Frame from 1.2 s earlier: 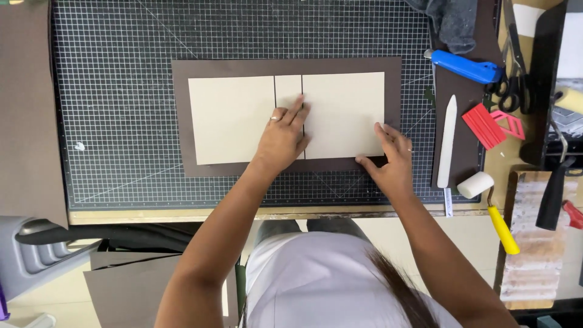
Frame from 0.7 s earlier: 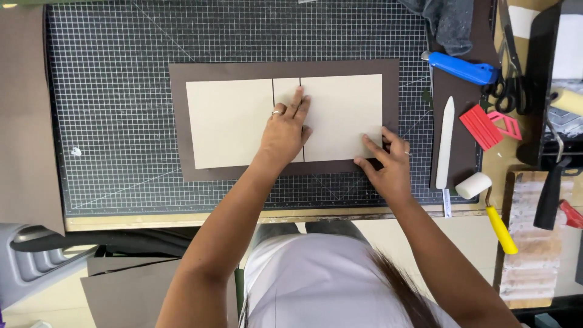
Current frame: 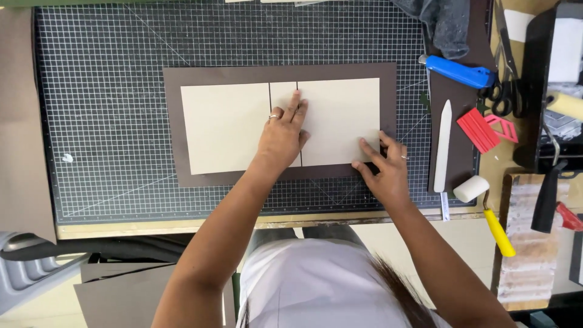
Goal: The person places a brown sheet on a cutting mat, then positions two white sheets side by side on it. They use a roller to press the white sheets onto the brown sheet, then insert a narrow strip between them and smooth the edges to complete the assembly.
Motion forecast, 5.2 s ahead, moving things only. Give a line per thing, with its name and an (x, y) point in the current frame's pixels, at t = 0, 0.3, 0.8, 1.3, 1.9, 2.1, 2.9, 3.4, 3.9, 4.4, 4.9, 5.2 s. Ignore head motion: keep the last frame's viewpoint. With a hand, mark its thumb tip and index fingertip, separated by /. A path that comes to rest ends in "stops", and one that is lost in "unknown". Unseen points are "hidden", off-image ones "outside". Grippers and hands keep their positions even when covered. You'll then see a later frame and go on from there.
left hand: (305, 136)/(303, 104) (302, 135)/(303, 104) (303, 135)/(303, 104) (303, 136)/(303, 105) (304, 135)/(303, 104) (303, 137)/(302, 104) (306, 168)/(304, 128) (307, 163)/(308, 135) (311, 161)/(312, 137) (311, 162)/(310, 136) (308, 166)/(305, 128) (304, 155)/(305, 105)
right hand: (353, 162)/(360, 141) (360, 147)/(366, 131) (311, 177)/(306, 173) (307, 170)/(305, 168) (311, 169)/(307, 169) (365, 119)/(382, 101) (363, 109)/(379, 95) (362, 110)/(377, 94) (364, 109)/(379, 92) (363, 109)/(378, 93) (363, 108)/(376, 89) (363, 106)/(373, 83)

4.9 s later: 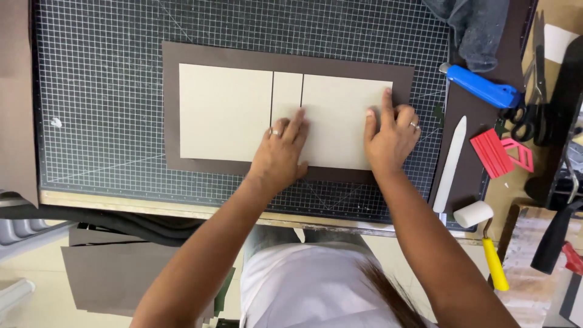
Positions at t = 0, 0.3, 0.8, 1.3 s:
left hand: (304, 166)/(306, 124) (301, 153)/(309, 100) (302, 153)/(309, 93) (206, 98)/(198, 34)
right hand: (371, 112)/(387, 93) (371, 109)/(385, 87) (366, 106)/(387, 85) (364, 109)/(387, 62)

